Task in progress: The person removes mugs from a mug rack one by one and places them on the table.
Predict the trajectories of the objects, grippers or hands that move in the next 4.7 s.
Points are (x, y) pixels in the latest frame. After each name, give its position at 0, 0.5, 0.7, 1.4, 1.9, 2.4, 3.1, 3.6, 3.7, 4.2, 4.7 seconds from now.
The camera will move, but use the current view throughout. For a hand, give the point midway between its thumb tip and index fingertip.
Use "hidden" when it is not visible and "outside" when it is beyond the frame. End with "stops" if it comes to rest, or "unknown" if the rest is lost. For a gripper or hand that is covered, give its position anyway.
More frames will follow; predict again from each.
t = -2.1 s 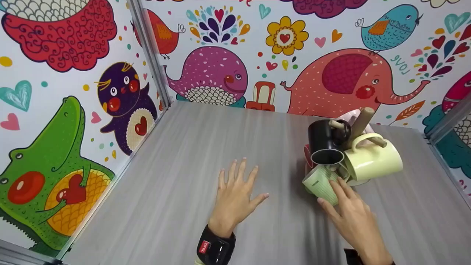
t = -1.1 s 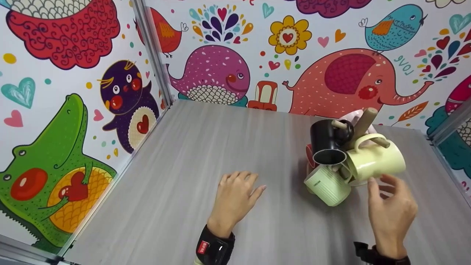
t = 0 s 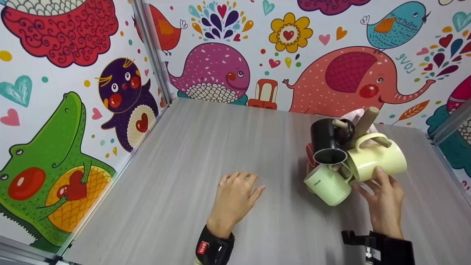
pale yellow mug: (378, 160) (377, 160) (377, 160) (378, 160) (382, 161) (385, 163) (386, 168) (379, 172) (377, 172) (366, 172) (353, 173)
right hand: (375, 170) (371, 166) (370, 165) (372, 166) (377, 166) (380, 169) (381, 173) (375, 177) (374, 178) (363, 177) (352, 179)

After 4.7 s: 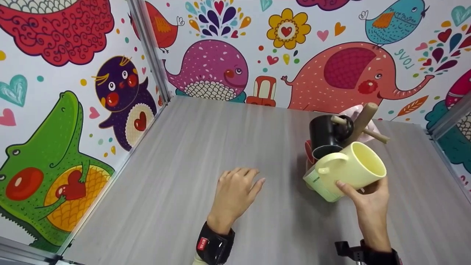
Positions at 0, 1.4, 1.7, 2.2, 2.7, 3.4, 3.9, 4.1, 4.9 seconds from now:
pale yellow mug: (352, 169) (327, 173) (321, 176) (314, 178) (310, 179) (309, 179) (305, 174) (293, 165) (257, 147)
left hand: (261, 180) (270, 179) (275, 181) (282, 186) (288, 188) (287, 192) (282, 187) (273, 180) (243, 166)
right hand: (351, 175) (328, 183) (321, 185) (315, 187) (310, 189) (310, 189) (318, 184) (316, 185) (308, 188)

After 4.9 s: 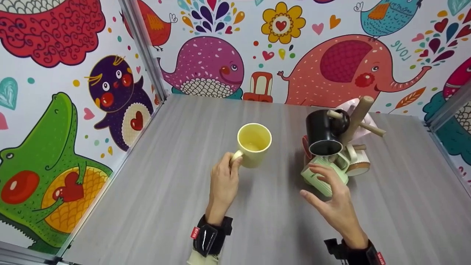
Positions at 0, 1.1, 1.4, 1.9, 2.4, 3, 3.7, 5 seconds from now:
pale yellow mug: (253, 144) (228, 147) (224, 148) (221, 150) (216, 152) (222, 154) stops
left hand: (240, 164) (217, 168) (214, 169) (212, 170) (209, 171) (214, 172) (215, 174) (215, 163)
right hand: (305, 184) (323, 172) (329, 171) (339, 167) (348, 165) (350, 164) (350, 164) (354, 162)

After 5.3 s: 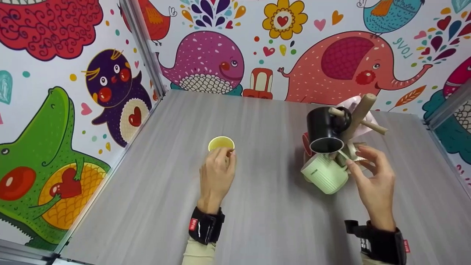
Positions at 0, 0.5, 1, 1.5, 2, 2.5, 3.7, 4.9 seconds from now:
left hand: (233, 155) (261, 167) (284, 180) (294, 187) (296, 191) (300, 198) (302, 202) (299, 199)
right hand: (354, 157) (353, 151) (351, 143) (351, 137) (348, 130) (345, 126) (344, 125) (341, 125)

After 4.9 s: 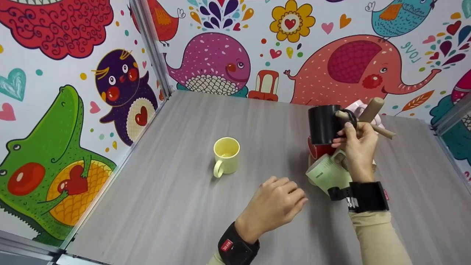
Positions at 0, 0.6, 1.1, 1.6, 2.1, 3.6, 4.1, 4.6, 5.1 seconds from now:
black mug: (325, 125) (322, 122) (318, 123) (314, 128) (315, 138) (344, 170) (354, 183) (356, 186) (352, 186)
left hand: (304, 202) (304, 201) (303, 201) (302, 200) (302, 201) (298, 197) (293, 195) (293, 194) (297, 186)
right hand: (347, 128) (343, 128) (337, 130) (334, 138) (338, 153) (379, 191) (389, 204) (392, 209) (388, 208)

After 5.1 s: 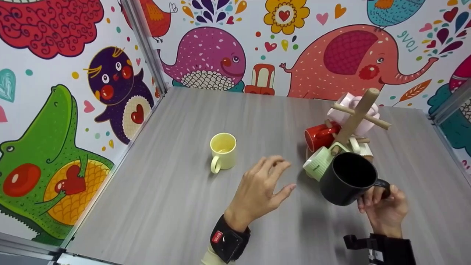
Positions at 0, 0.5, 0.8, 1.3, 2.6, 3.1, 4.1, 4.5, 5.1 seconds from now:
black mug: (348, 178) (343, 178) (339, 179) (334, 179) (316, 182) (312, 182) (305, 176) (295, 170) (284, 163)
left hand: (293, 180) (301, 182) (304, 183) (308, 183) (313, 188) (310, 188) (303, 182) (294, 176) (283, 169)
right hand: (384, 199) (379, 198) (375, 197) (369, 197) (351, 199) (346, 198) (351, 175) (355, 171) (355, 173)

